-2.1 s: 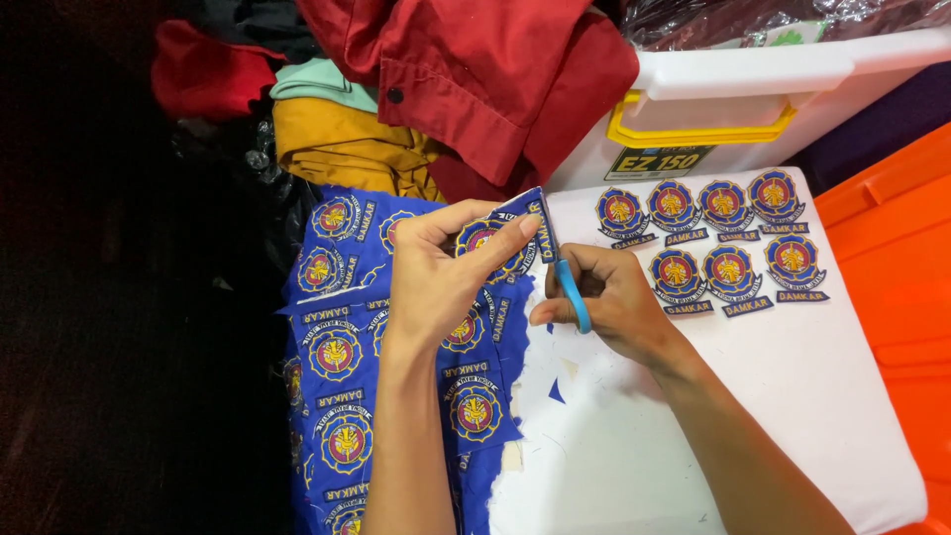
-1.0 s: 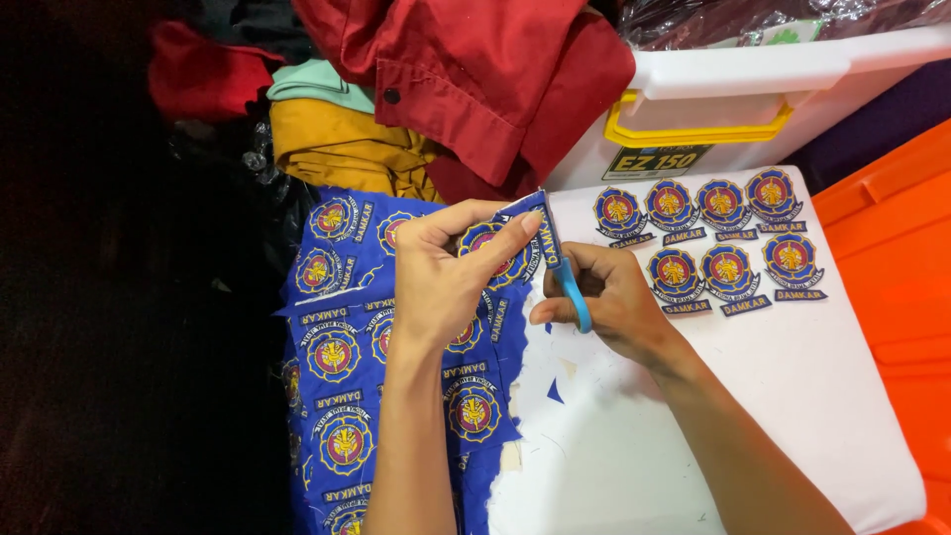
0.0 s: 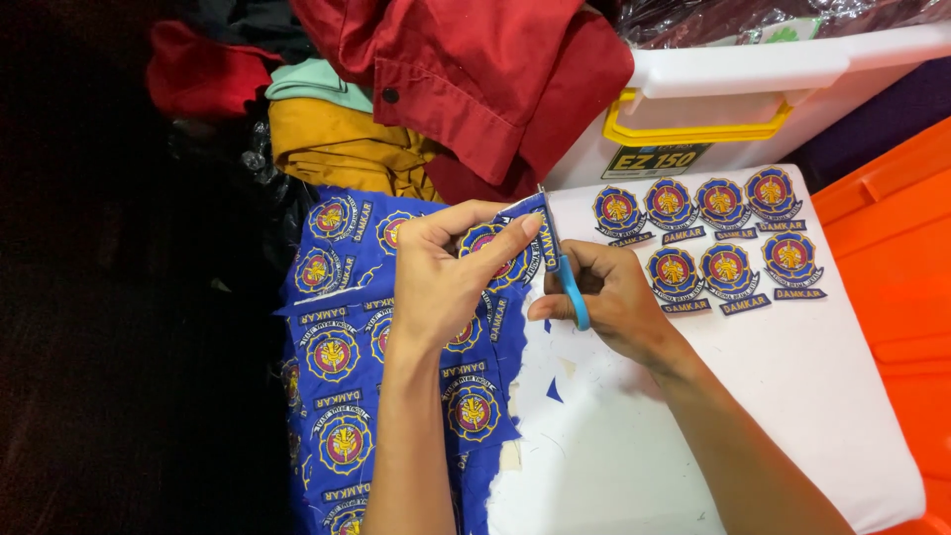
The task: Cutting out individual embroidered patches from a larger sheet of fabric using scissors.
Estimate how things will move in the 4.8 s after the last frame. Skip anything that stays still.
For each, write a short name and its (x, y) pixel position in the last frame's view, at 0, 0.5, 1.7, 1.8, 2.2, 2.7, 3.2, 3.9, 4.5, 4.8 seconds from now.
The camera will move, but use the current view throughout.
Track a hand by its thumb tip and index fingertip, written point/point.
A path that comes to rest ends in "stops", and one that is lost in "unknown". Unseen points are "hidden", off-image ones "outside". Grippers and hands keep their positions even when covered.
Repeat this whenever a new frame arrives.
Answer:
blue-handled scissors: (562, 265) (564, 265) (561, 267) (561, 266) (562, 267) (560, 271) (566, 281) (612, 234) (629, 222) (574, 261)
embroidered DAMKAR patch: (502, 245) (505, 247) (501, 254) (501, 255) (499, 256) (494, 258) (488, 270) (497, 285) (525, 217) (485, 193)
left hand: (542, 225)/(535, 215) (537, 214)/(530, 203) (539, 219)/(534, 208) (536, 219)/(530, 208) (537, 226)/(532, 215) (527, 233)/(523, 220) (524, 251)/(524, 238) (528, 281)/(536, 252) (549, 238)/(540, 228) (509, 210)/(487, 223)
right hand: (527, 307)/(557, 299) (527, 311)/(557, 303) (525, 312)/(557, 303) (525, 311)/(557, 304) (526, 316)/(559, 304) (527, 320)/(564, 308) (541, 337)/(575, 317) (557, 274)/(577, 273) (559, 236)/(574, 235) (544, 307)/(565, 292)

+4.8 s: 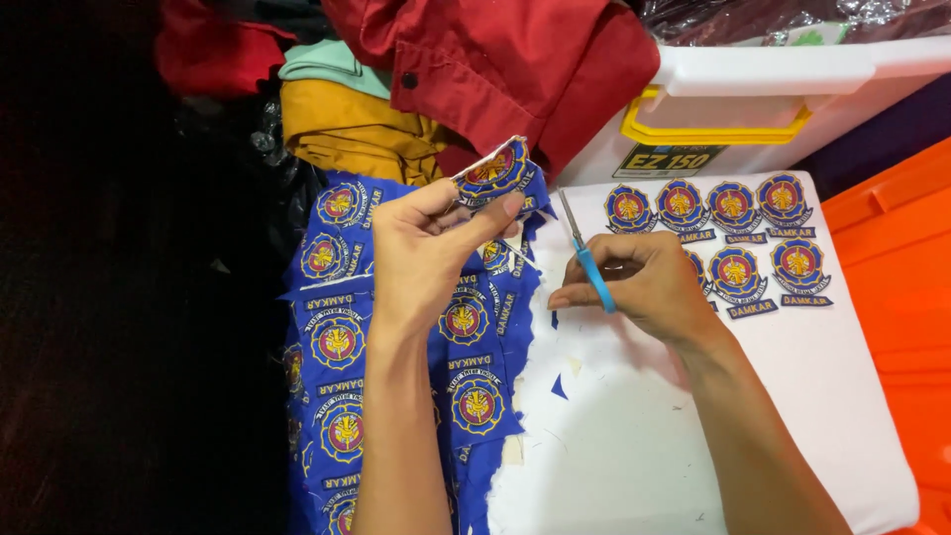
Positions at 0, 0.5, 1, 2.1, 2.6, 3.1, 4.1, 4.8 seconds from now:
blue-handled scissors: (584, 256) (569, 261) (567, 259) (567, 259) (566, 259) (564, 260) (560, 260) (558, 265)
left hand: (525, 200)/(502, 213) (535, 206)/(523, 180) (533, 212)/(519, 192) (536, 209)/(524, 182) (534, 210)/(523, 182) (545, 211)/(528, 184) (545, 220)/(524, 183) (540, 229)/(519, 179)
right hand: (552, 301)/(573, 287) (542, 315)/(560, 298) (538, 312)/(552, 292) (535, 314)/(553, 296) (536, 311)/(553, 295) (534, 314)/(549, 297) (533, 314)/(560, 308) (530, 316)/(556, 309)

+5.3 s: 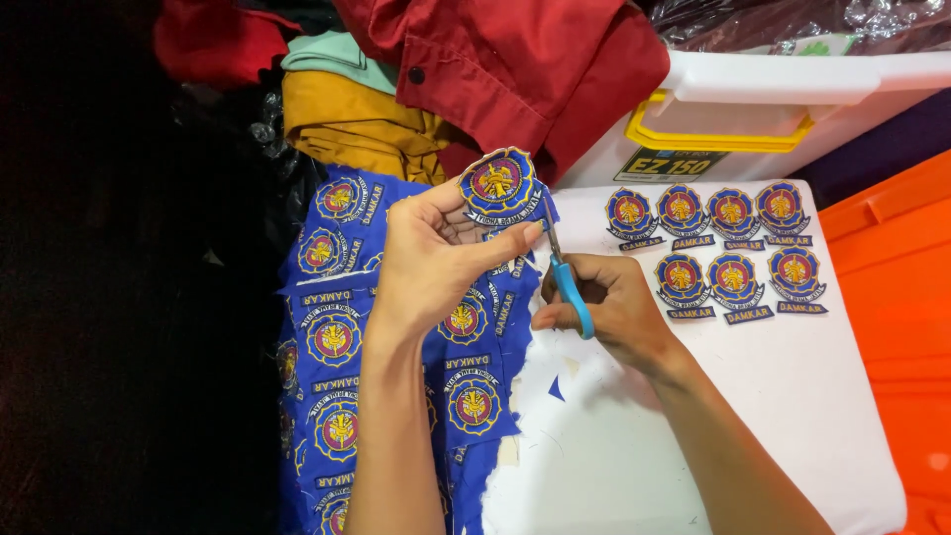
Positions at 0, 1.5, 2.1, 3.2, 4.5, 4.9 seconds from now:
blue-handled scissors: (559, 266) (563, 261) (566, 265) (569, 266) (554, 283) (572, 283)
embroidered DAMKAR patch: (502, 193) (520, 176) (532, 180) (531, 188) (559, 173) (541, 163)
left hand: (547, 237)/(527, 182) (544, 230)/(525, 185) (549, 233)/(530, 186) (550, 239)/(535, 196) (518, 193)/(509, 161) (503, 177)/(490, 149)
right hand: (528, 316)/(555, 311) (529, 314)/(559, 308) (531, 322)/(550, 306) (537, 319)/(549, 299) (531, 348)/(545, 328) (557, 353)/(571, 331)

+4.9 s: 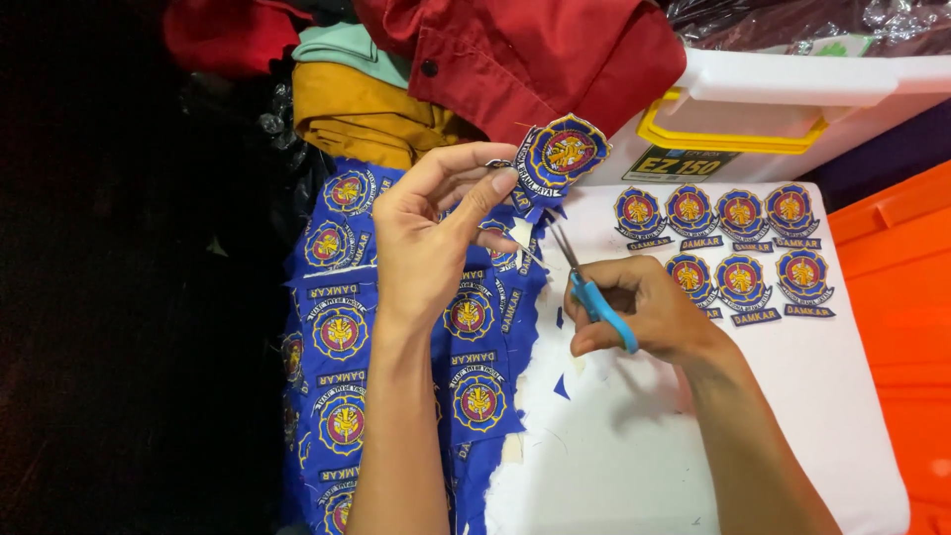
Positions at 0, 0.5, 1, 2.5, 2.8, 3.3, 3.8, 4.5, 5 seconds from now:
embroidered DAMKAR patch: (556, 159) (575, 179) (581, 185) stops
left hand: (517, 172)/(504, 144) (535, 191)/(527, 163) (548, 198)/(543, 170) (534, 199)/(528, 168) (536, 196)/(534, 168) (532, 202)/(525, 166) (535, 207)/(523, 170) stops
right hand: (564, 351)/(579, 329) (547, 336)/(562, 318) (554, 333)/(570, 318) (550, 332)/(579, 321) (549, 330)/(576, 319) (552, 330)/(576, 318) (553, 336)/(581, 322) (549, 330)/(575, 320) (547, 329)/(573, 318)

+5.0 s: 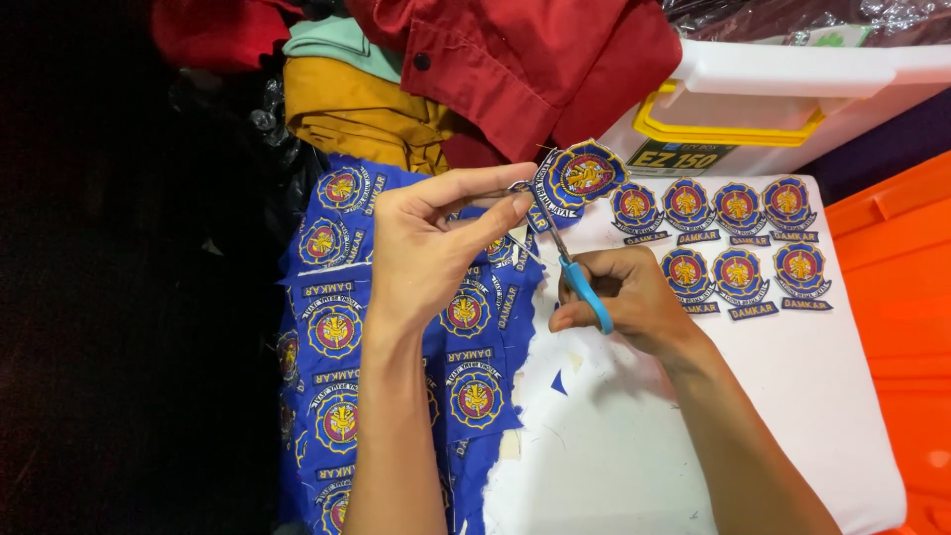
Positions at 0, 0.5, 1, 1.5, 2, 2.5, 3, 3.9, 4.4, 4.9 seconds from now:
blue-handled scissors: (568, 265) (566, 264) (566, 264) (566, 264) (565, 264) (563, 265) (562, 265) (562, 268) (581, 282) (569, 292)
embroidered DAMKAR patch: (572, 181) (570, 178) (568, 175) (573, 180) (572, 183) (568, 184) (565, 183) (564, 181) (554, 185) (559, 209)
left hand: (532, 205)/(520, 168) (529, 201)/(517, 162) (529, 202)/(517, 162) (529, 207)/(519, 166) (528, 208)/(521, 162) (523, 211)/(516, 167) (523, 210)/(515, 166) (522, 204)/(512, 162) (511, 198)/(500, 152) (515, 213)/(530, 185)
right hand: (543, 325)/(569, 314) (545, 322)/(570, 314) (545, 321)/(569, 313) (543, 326)/(566, 314) (542, 323)/(567, 313) (541, 322)/(569, 316) (540, 320)/(571, 319) (537, 330)/(564, 319) (572, 358)/(595, 330) (558, 367)/(578, 343)

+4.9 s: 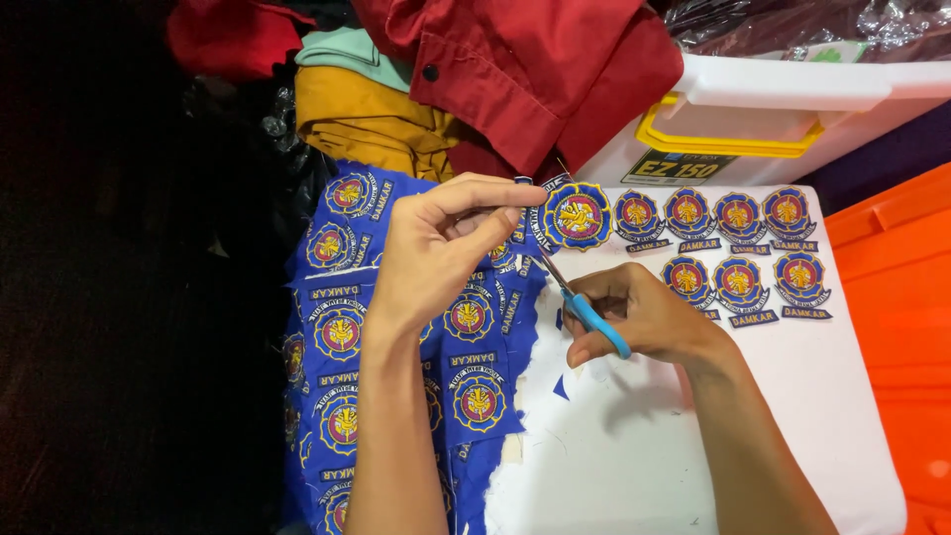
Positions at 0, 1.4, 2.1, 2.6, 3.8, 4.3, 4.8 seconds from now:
embroidered DAMKAR patch: (563, 215) (559, 229) (574, 225) (575, 233) (578, 238) (578, 234) (575, 230)
left hand: (520, 219)/(535, 192) (501, 257)/(549, 205) (535, 262)/(555, 200) (534, 265)/(555, 207) (535, 267)/(563, 208) (535, 264)/(562, 207) (534, 265)/(557, 201)
right hand: (560, 371)/(580, 348) (567, 362)/(596, 341) (569, 357)/(598, 336) (565, 362)/(606, 331) (562, 362)/(611, 326) (564, 359)/(611, 331) (574, 355)/(607, 340)

